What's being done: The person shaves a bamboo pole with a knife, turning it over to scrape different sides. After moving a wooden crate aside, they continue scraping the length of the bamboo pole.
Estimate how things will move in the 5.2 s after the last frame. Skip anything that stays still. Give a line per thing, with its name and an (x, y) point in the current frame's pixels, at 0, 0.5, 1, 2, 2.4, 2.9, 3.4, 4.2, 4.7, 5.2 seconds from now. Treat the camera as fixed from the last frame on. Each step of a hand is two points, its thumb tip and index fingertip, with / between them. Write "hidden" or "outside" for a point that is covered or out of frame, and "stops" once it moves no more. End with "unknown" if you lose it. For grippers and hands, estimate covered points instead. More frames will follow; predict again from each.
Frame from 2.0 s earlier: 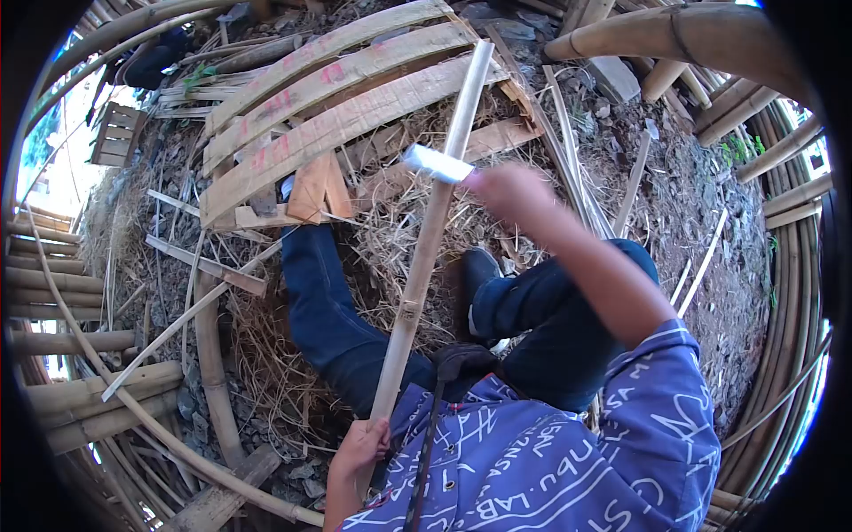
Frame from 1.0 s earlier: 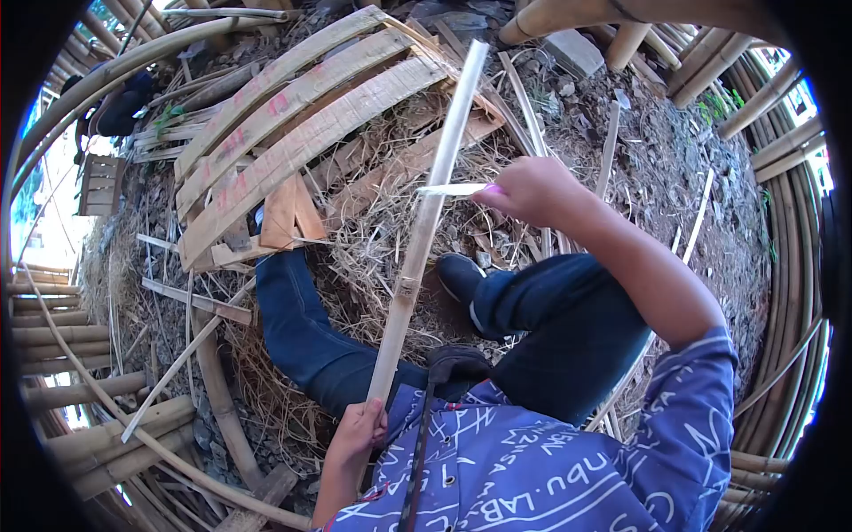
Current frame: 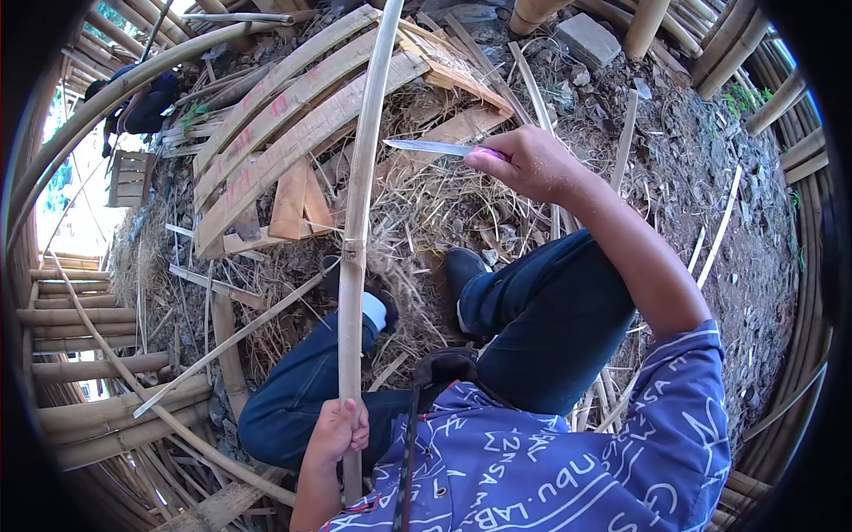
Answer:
long split bamboo pole: (355, 226) (378, 235) (418, 239) (515, 241) (511, 239) (524, 239) (548, 261) (487, 244) (465, 256) (463, 258)
knife with pink handle: (462, 150) (443, 194) (551, 175) (528, 199) (576, 170) (575, 207) (607, 225) (543, 196) (513, 201) (501, 207)
slatted wooden crate: (333, 130) (333, 130) (333, 130) (333, 130) (333, 130) (336, 121) (377, 121) (398, 137) (388, 140) (388, 140)
left hand: (347, 393)/(363, 423) (363, 402)/(374, 432) (382, 415)/(396, 438) (406, 373)/(405, 401) (399, 387)/(391, 406) (342, 109)/(346, 77) (409, 118)/(419, 74) (440, 174)/(428, 112) (447, 298)/(452, 300) (446, 285)/(454, 295)
right hand: (469, 158)/(497, 165) (451, 201)/(477, 197) (555, 180)/(579, 189) (544, 200)/(555, 208) (539, 175)/(543, 179) (538, 201)/(539, 204) (561, 222)/(564, 223) (495, 198)/(497, 204) (473, 210)/(479, 219) (506, 211)/(525, 229)

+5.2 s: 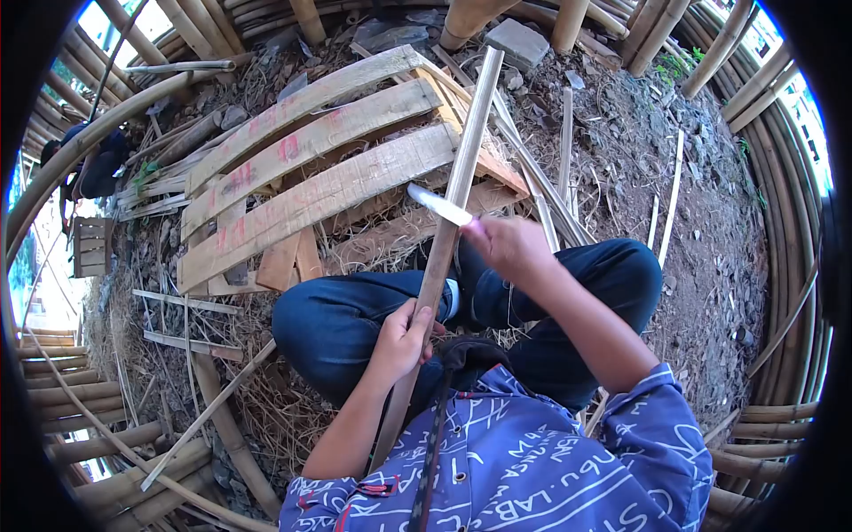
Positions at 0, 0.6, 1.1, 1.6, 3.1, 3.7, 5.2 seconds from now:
long split bamboo pole: (435, 273) (432, 269) (432, 266) (431, 267) (423, 260) (412, 263) (419, 259)
knife with pink handle: (462, 218) (459, 255) (454, 227) (482, 169) (469, 171) (467, 189) (483, 170)
left hand: (425, 301)/(434, 309) (419, 306)/(430, 323) (414, 307)/(426, 322) (414, 309)/(425, 321) (404, 307)/(416, 322) (390, 309)/(403, 323) (403, 298)/(422, 309)
right hand: (468, 221)/(488, 234) (467, 248)/(490, 257) (459, 233)/(487, 245) (481, 176)/(503, 196) (472, 177)/(493, 198) (465, 195)/(486, 205) (478, 174)/(493, 197)

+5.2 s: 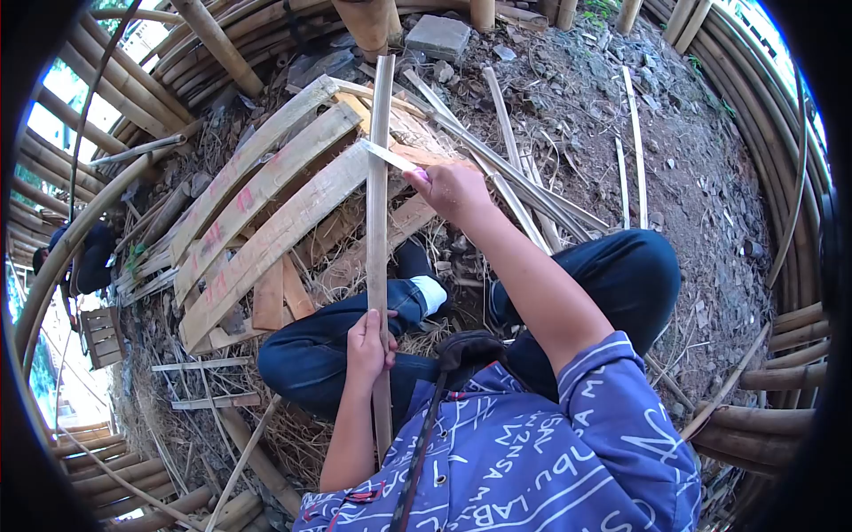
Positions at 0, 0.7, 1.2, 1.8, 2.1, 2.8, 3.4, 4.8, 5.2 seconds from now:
long split bamboo pole: (377, 266) (399, 252) (436, 243) (478, 239) (517, 236) (462, 249) (521, 254) (595, 218) (601, 239)
knife with pink handle: (409, 168) (406, 202) (449, 196) (495, 200) (556, 185) (490, 156) (563, 176) (627, 200) (625, 215)
slatted wooden crate: (309, 213) (309, 213) (315, 192) (354, 183) (377, 192) (356, 209) (373, 214) stops
left hand: (371, 306)/(394, 312) (331, 271)/(304, 226) (343, 206)/(320, 166) (420, 210)/(391, 153) (466, 221)/(443, 160) (396, 226)/(370, 180) (516, 269)/(511, 268) (596, 242)/(577, 214) (576, 289)/(570, 260)
right hand: (402, 173)/(428, 189) (391, 222)/(388, 228) (430, 219)/(440, 234) (469, 221)/(470, 236) (522, 195)/(516, 210) (466, 167)/(468, 188) (548, 182)/(549, 208) (635, 205)/(645, 230) (632, 219)/(644, 244)

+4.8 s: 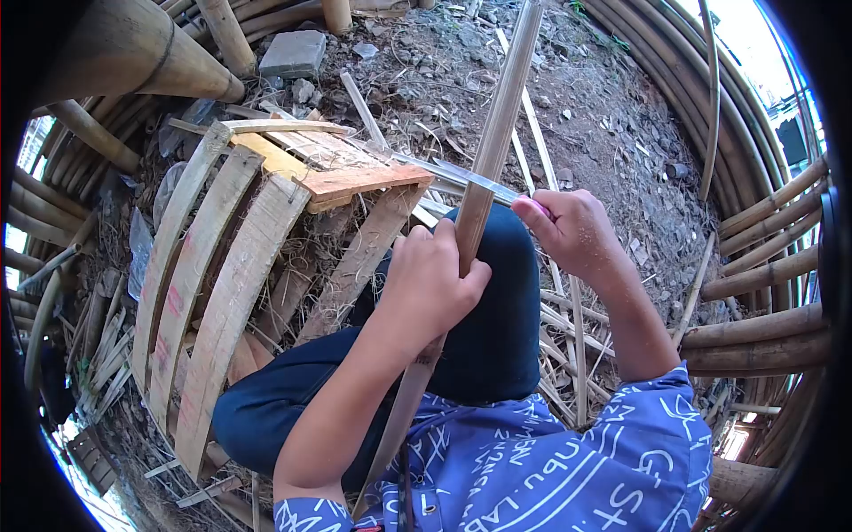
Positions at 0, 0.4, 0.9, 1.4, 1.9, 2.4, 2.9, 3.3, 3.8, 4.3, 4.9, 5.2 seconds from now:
long split bamboo pole: (470, 229) (487, 249) (491, 249) (489, 242) (492, 238) (495, 244) (497, 241) (493, 237) stops
knife with pink handle: (506, 196) (509, 213) (536, 177) (517, 188) (514, 201) (521, 202) (560, 128) (511, 217) (559, 117) (532, 162) (526, 167) (548, 113)
left hand: (478, 258)/(447, 231) (471, 314)/(453, 286) (470, 317)/(455, 286) (464, 316)/(448, 280) (467, 311)/(452, 274) (472, 311)/(460, 275) (478, 306)/(464, 274) (470, 308)/(458, 274) (472, 312)/(462, 280) (475, 309)/(462, 277) (470, 312)/(457, 279) (466, 311)/(456, 276)
right hand: (516, 201)/(540, 222) (516, 220)/(542, 237) (535, 183)/(559, 202) (517, 198)/(550, 215) (520, 210)/(552, 219) (533, 205)/(563, 221) (561, 136)/(583, 173) (519, 220)/(550, 232) (560, 128)/(575, 159) (539, 165)/(562, 186) (534, 171)/(568, 188) (552, 113)/(586, 145)

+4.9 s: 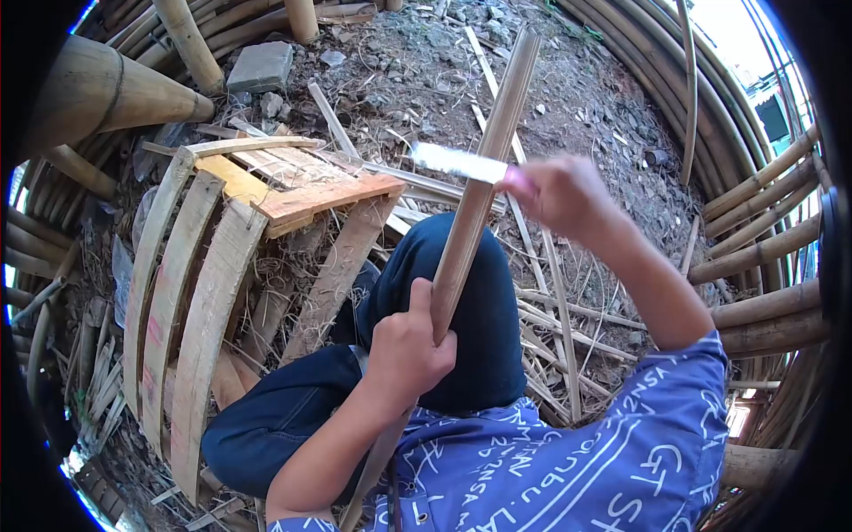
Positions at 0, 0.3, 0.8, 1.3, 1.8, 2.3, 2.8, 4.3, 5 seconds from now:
long split bamboo pole: (459, 249) (459, 249) (457, 248) (457, 246) (458, 246) (453, 247) (453, 245) (439, 253) (432, 252)
knife with pink handle: (493, 172) (513, 111) (513, 105) (511, 90) (515, 81) (534, 60) (476, 199) (464, 249) (485, 113)
left hand: (444, 327)/(427, 295) (439, 327)/(426, 293) (439, 328)/(426, 295) (437, 329)/(423, 297) (434, 331)/(421, 297) (432, 334)/(418, 300) (434, 339)/(414, 296) (423, 349)/(402, 302) (423, 349)/(393, 299)
right hand: (501, 175)/(539, 190) (517, 112)/(557, 142) (516, 113)/(555, 135) (520, 97)/(563, 125) (527, 86)/(573, 118) (546, 70)/(583, 103) (480, 205)/(516, 217) (462, 259)/(496, 265) (480, 127)/(504, 146)

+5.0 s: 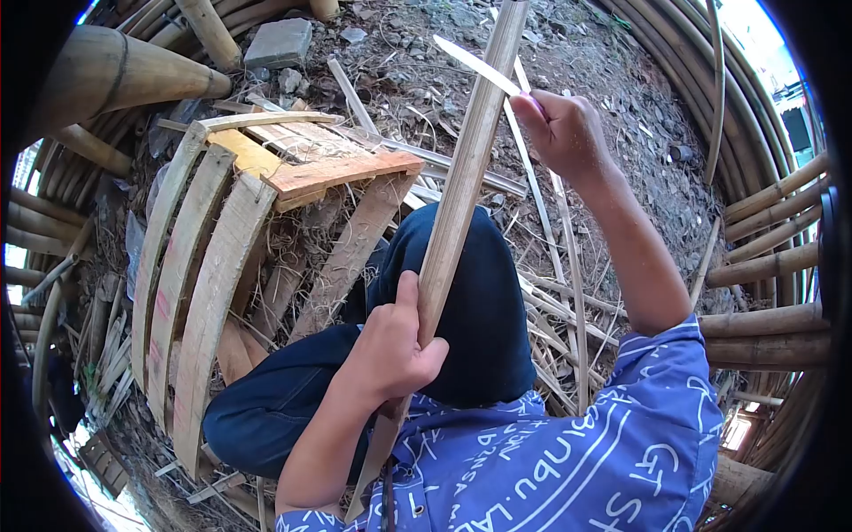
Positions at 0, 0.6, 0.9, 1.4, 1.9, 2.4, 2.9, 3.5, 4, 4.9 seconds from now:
long split bamboo pole: (449, 233) (444, 228) (446, 222) (452, 234) (448, 243) (449, 242) (455, 248) stops
knife with pink handle: (510, 88) (523, 28) (533, 11) (474, 263) (456, 261) (464, 236) (473, 241) (514, 94) (522, 81) (547, 96)
left hand: (433, 335)/(405, 280) (433, 333)/(401, 275) (433, 332)/(403, 275) (444, 323)/(427, 292) (456, 303)/(446, 293) (455, 282)/(435, 297) (462, 286)/(417, 282) (465, 288)/(419, 285) (460, 288)/(414, 277) (459, 288)/(413, 270)
right hand: (504, 102)/(530, 125) (524, 38)/(545, 70) (535, 20)/(555, 60) (470, 278)/(507, 290) (452, 275)/(502, 274) (456, 256)/(507, 251) (463, 261)/(511, 257) (516, 108)/(534, 140) (525, 89)/(543, 132) (506, 116)/(500, 134)

